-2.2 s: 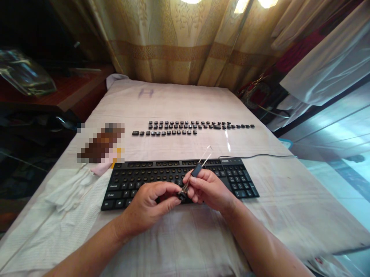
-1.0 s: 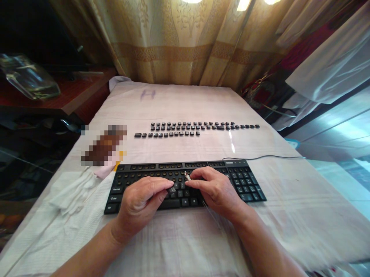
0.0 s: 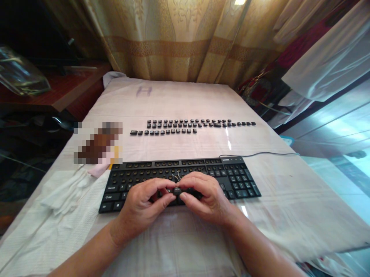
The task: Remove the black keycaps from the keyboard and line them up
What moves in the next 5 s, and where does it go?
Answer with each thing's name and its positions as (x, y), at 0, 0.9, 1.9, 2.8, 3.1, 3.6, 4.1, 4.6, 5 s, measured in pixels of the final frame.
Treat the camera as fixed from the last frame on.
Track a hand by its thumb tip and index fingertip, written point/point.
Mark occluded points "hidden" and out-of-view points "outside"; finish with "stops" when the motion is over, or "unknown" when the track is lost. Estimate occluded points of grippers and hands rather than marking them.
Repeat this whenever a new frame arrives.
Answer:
left hand: (173, 193)/(176, 187) (171, 193)/(174, 184) (172, 193)/(175, 185) (171, 195)/(174, 183) (172, 197)/(174, 186) (177, 201)/(178, 195) (177, 204)/(180, 196) (179, 201)/(178, 196) (171, 192)/(176, 190)
right hand: (182, 193)/(176, 191) (181, 190)/(179, 193) (179, 194)/(177, 190) (180, 195)/(174, 187) (179, 195)/(174, 189) (176, 209)/(184, 198) (175, 205)/(185, 199) (174, 205)/(182, 198) (179, 200)/(177, 190)

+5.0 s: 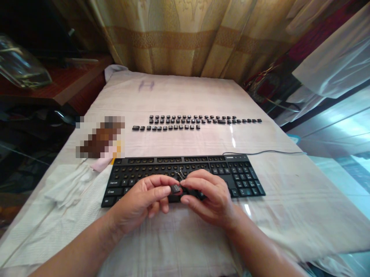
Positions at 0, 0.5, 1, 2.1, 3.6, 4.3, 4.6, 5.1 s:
wire keycap puller with dark handle: (191, 190) (191, 190) (191, 190) (191, 190) (191, 190) (219, 203) (254, 192) (272, 180)
small black keycap: (176, 189) (177, 193) (191, 171) (203, 127) stops
left hand: (174, 189)/(178, 187) (176, 193)/(180, 186) (162, 174)/(163, 168) (132, 158)/(135, 152) (136, 161)/(139, 154) (141, 180)/(147, 169) (171, 201)/(177, 188) (171, 198)/(180, 188)
right hand: (182, 197)/(180, 187) (183, 195)/(175, 189) (193, 174)/(190, 168) (204, 128)/(202, 125) (187, 166)/(181, 162) (203, 175)/(194, 165) (251, 170)/(247, 160) (258, 173)/(253, 168)

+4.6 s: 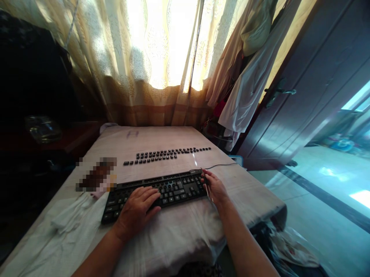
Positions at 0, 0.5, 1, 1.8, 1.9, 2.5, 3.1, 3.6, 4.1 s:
wire keycap puller with dark handle: (207, 187) (210, 175) (193, 170) (182, 175) (181, 174) (182, 175) (183, 175) (185, 174) (191, 168)
left hand: (158, 204)/(161, 194) (157, 207)/(163, 198) (154, 206)/(159, 197) (160, 206)/(167, 200) stops
right hand: (203, 174)/(201, 170) (204, 173)/(204, 173) (185, 174)/(186, 174) (178, 181)/(177, 181) (177, 181)/(177, 182) (177, 180)/(177, 183) (178, 181)/(178, 182) (179, 180)/(179, 182) (182, 173)/(182, 176)

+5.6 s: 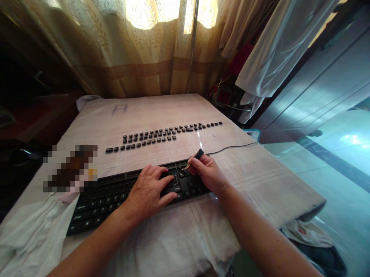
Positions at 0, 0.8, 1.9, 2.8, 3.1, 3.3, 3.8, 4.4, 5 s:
wire keycap puller with dark handle: (198, 155) (198, 156) (189, 172) (187, 176) (184, 188) (184, 191) (184, 189) (188, 174) (190, 168)
large black keycap: hidden hidden (174, 177) (171, 177) (167, 180) (164, 178) (166, 178) (169, 182) (171, 182)
left hand: (175, 193)/(174, 178) (173, 187)/(174, 179) (172, 180)/(171, 169) (169, 181)/(169, 173) (164, 177)/(166, 176) (162, 173)/(163, 173) (166, 173)/(164, 173) (170, 178)/(172, 178) (176, 190)/(175, 178)
right hand: (190, 159)/(188, 164) (190, 160)/(188, 165) (178, 175)/(177, 176) (177, 179)/(174, 179) (172, 192)/(168, 188) (173, 191)/(169, 186) (174, 187)/(169, 186) (179, 179)/(174, 182) (181, 174)/(178, 174)

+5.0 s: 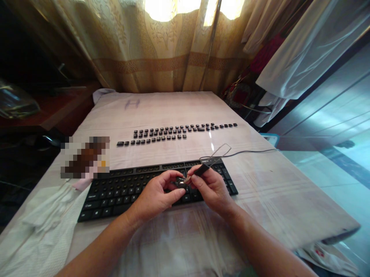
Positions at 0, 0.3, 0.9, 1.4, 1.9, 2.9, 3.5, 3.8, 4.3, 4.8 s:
wire keycap puller with dark handle: (201, 170) (203, 168) (191, 187) (187, 188) stops
large black keycap: (180, 182) (180, 181) (167, 178) (169, 178) (181, 176) (190, 136) stops
left hand: (185, 191)/(184, 178) (184, 190)/(181, 175) (172, 184)/(167, 167) (174, 188)/(168, 171) (172, 189)/(169, 167) (143, 169)/(144, 159) (143, 168)/(143, 159) (140, 167)/(141, 158) (141, 169)/(141, 158) (138, 168)/(139, 157)
right hand: (191, 176)/(188, 176) (195, 173)/(190, 173) (192, 183)/(180, 183) (182, 184)/(177, 169) (186, 179)/(180, 166) (193, 139)/(188, 134) (194, 140)/(189, 132) (199, 139)/(192, 132) (227, 161)/(221, 156) (226, 162)/(220, 158)

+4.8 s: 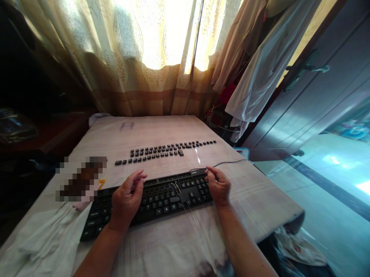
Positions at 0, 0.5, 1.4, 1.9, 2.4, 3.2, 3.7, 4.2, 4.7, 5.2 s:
wire keycap puller with dark handle: (181, 197) (181, 197) (184, 202) (197, 170) (191, 171) (194, 172) (194, 174) (194, 173) (191, 179) (189, 181)
left hand: (142, 180)/(142, 171) (142, 180)/(142, 172) (143, 181)/(145, 173) (172, 206)/(177, 199) (171, 205)/(176, 199) (171, 203)/(171, 200) (170, 202)/(171, 200) (165, 199)/(169, 197) stops
right hand: (210, 171)/(205, 168) (199, 176)/(192, 172) (183, 209)/(176, 201) (196, 164)/(196, 169) (183, 172)/(183, 173) (188, 175)/(187, 176) (187, 178)/(187, 178) (187, 177)/(186, 178) (186, 182)/(185, 184) (183, 184)/(181, 186)

